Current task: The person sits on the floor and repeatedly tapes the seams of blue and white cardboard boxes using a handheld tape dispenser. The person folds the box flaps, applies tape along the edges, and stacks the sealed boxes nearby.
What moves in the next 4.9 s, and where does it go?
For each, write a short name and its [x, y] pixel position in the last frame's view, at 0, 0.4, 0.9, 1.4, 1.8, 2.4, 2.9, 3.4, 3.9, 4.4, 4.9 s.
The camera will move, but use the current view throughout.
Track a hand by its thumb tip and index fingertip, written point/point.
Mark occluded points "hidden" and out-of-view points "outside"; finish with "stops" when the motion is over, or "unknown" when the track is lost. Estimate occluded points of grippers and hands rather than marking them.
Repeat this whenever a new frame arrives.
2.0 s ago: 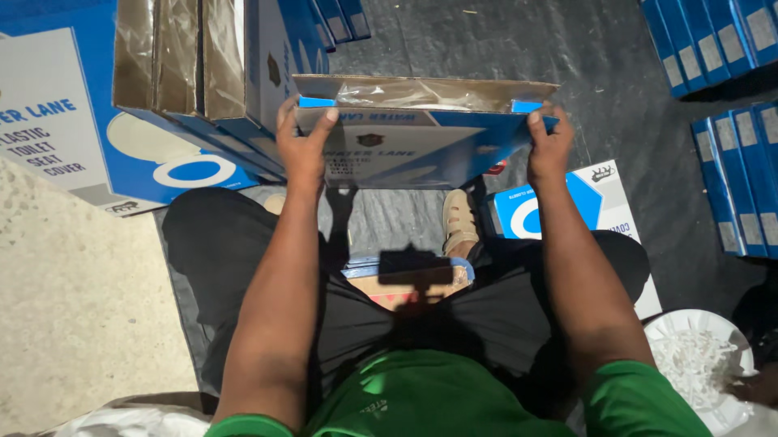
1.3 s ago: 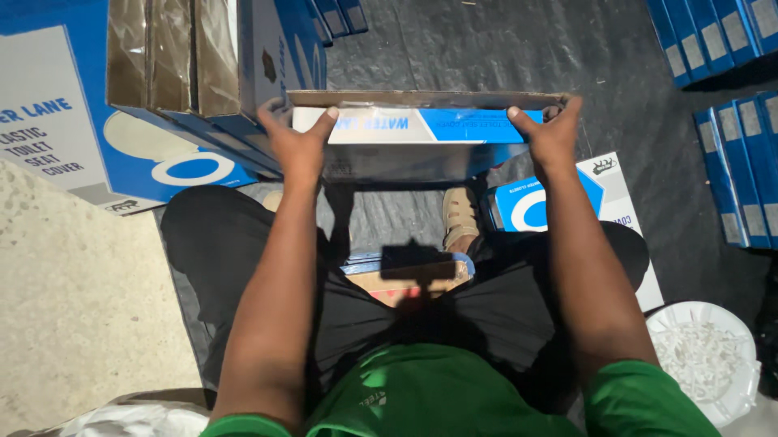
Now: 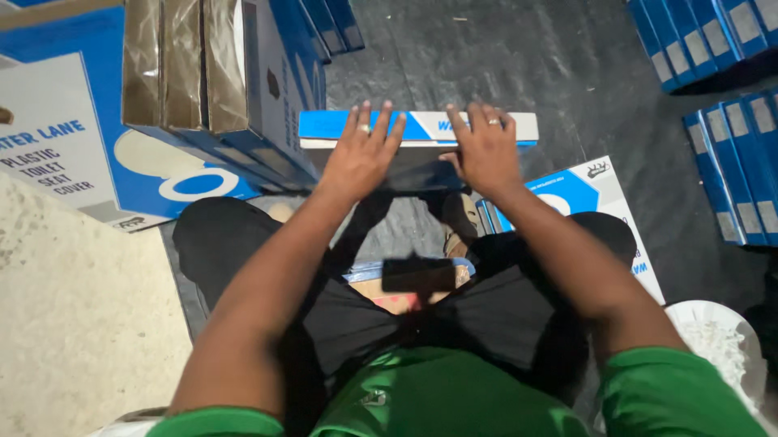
blue and white toilet seat box: [418, 146] [421, 152] [420, 152] [407, 150] [413, 146] [422, 142] [411, 107] [420, 99] [424, 84] stops
left hand: [386, 144]/[401, 114] [412, 165]/[417, 110] [401, 148]/[416, 116] [347, 151]/[358, 112] [344, 134]/[363, 100] [426, 142]/[451, 111] [463, 110]/[482, 75] [454, 92]/[475, 79] [457, 83]/[470, 67] [455, 91]/[466, 72] [454, 91]/[467, 69]
right hand: [441, 158]/[449, 104] [445, 166]/[452, 116] [446, 160]/[459, 118] [453, 152]/[463, 111] [455, 149]/[466, 105] [483, 147]/[498, 102] [478, 117]/[485, 71] [491, 104]/[489, 81] [500, 153]/[502, 160] [486, 154]/[489, 161] [498, 143]/[496, 147]

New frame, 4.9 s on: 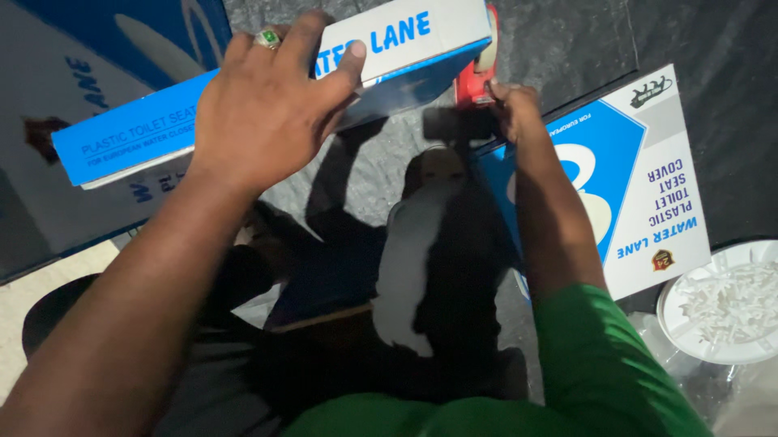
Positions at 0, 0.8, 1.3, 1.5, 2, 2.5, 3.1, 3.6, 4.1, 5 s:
blue and white toilet seat box: [289, 100] [275, 100] [273, 106] [273, 105] [270, 106] [269, 108] [259, 122] [273, 133] [285, 142] [291, 126]
left hand: [344, 98]/[359, 48] [342, 99]/[346, 52] [327, 101]/[334, 54] [330, 94]/[333, 52] [336, 91]/[332, 50] [333, 92]/[333, 51] [310, 99]/[372, 67] [325, 116]/[385, 80] [339, 119]/[392, 90] [329, 124]/[388, 90]
right hand: [489, 75]/[489, 79] [482, 86]/[477, 85] [482, 84]/[477, 85] [470, 99]/[467, 93] [466, 114]/[464, 100] [456, 116]/[457, 116] [453, 66]/[447, 73] [436, 58]/[440, 73] [430, 68]/[461, 106] [435, 71]/outside

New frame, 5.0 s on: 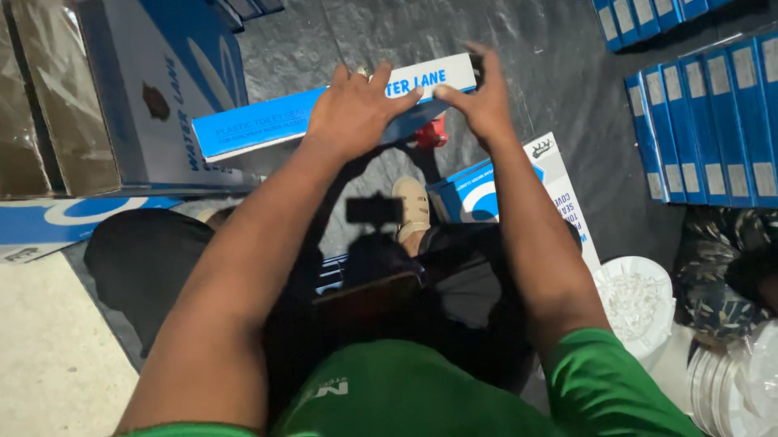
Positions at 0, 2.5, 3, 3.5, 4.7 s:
blue and white toilet seat box: [340, 115] [340, 68] [319, 71] [320, 78] [313, 86]
left hand: [379, 107]/[419, 91] [258, 110]/[250, 47] [245, 115]/[218, 76] [240, 121]/[218, 85] [236, 126]/[215, 94]
right hand: [437, 93]/[466, 48] [437, 73]/[462, 56] [432, 135]/[433, 134] [437, 129]/[437, 132] [436, 152]/[434, 156]

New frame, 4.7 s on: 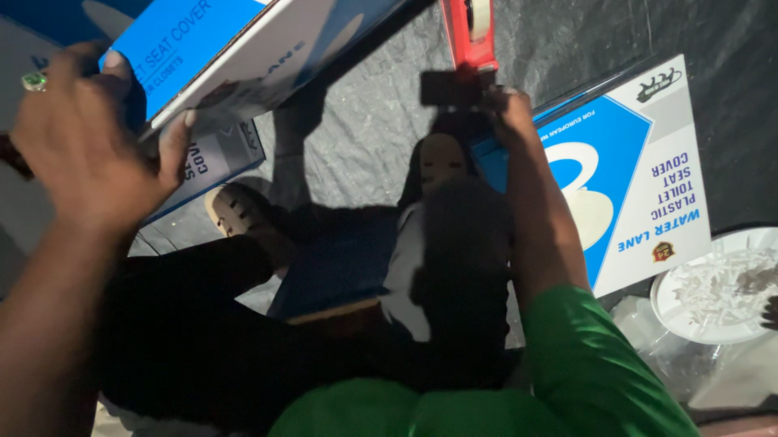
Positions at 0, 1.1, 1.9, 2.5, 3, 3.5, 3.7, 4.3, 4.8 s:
blue and white toilet seat box: [261, 46] [292, 11] [282, 4] [277, 13] [273, 14] [274, 16] [271, 20] [281, 17] [275, 20]
left hand: [159, 136]/[111, 100] [253, 92]/[220, 44] [252, 84]/[215, 38] [268, 82]/[230, 33] [266, 76]/[231, 30] [260, 75]/[229, 28] [264, 80]/[230, 33] [258, 82]/[242, 45] [277, 92]/[223, 51]
right hand: [481, 88]/[479, 94] [348, 75]/[354, 70] [270, 52]/[277, 58] [257, 52]/[262, 61] [255, 37]/[269, 56] [264, 51]/[286, 65] [264, 51]/[290, 75] [338, 35]/[350, 43] [286, 67]/[316, 12]

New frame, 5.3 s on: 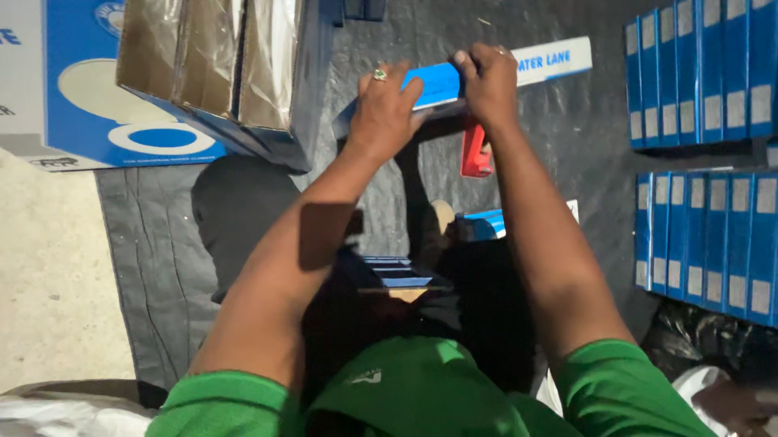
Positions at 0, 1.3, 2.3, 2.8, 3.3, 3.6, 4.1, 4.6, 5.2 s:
blue and white toilet seat box: [468, 85] [561, 151] [540, 295] [524, 282] [520, 291] [517, 292] [517, 294] [515, 295] [519, 289]
left hand: [425, 114]/[418, 84] [338, 94]/[321, 77] [314, 194]/[303, 173] [293, 204]/[286, 185] [290, 208]/[277, 185] [293, 209]/[276, 191] [285, 209]/[280, 182] [310, 218]/[296, 194] [315, 218]/[307, 196]
right hand: [455, 56]/[468, 61] [605, 219]/[601, 204] [542, 365]/[555, 350] [526, 346]/[530, 340] [527, 348]/[533, 345] [527, 346]/[522, 349] [523, 347]/[501, 336] stops

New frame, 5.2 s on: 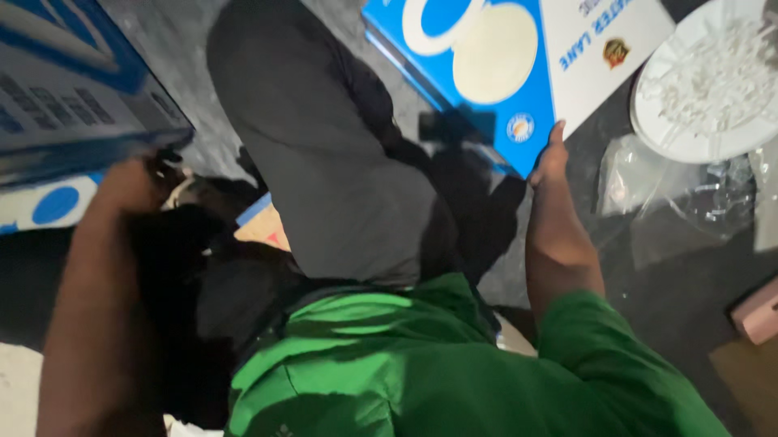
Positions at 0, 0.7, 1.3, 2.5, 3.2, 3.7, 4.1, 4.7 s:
blue and white toilet seat box: [523, 51] [520, 53] [498, 46] [521, 46] [517, 8] stops
blue and white toilet seat box: [61, 85] [61, 85] [61, 85] [61, 85] outside [96, 66] [185, 64] [199, 45]
left hand: [186, 174]/[170, 158] [214, 117]/[203, 115] [380, 11]/[374, 5] [275, 130]/[266, 121] outside unknown
right hand: [565, 116]/[539, 120] [559, 118]/[537, 122] [557, 122]/[543, 128] [555, 122]/[545, 130] outside [268, 29]/outside outside outside

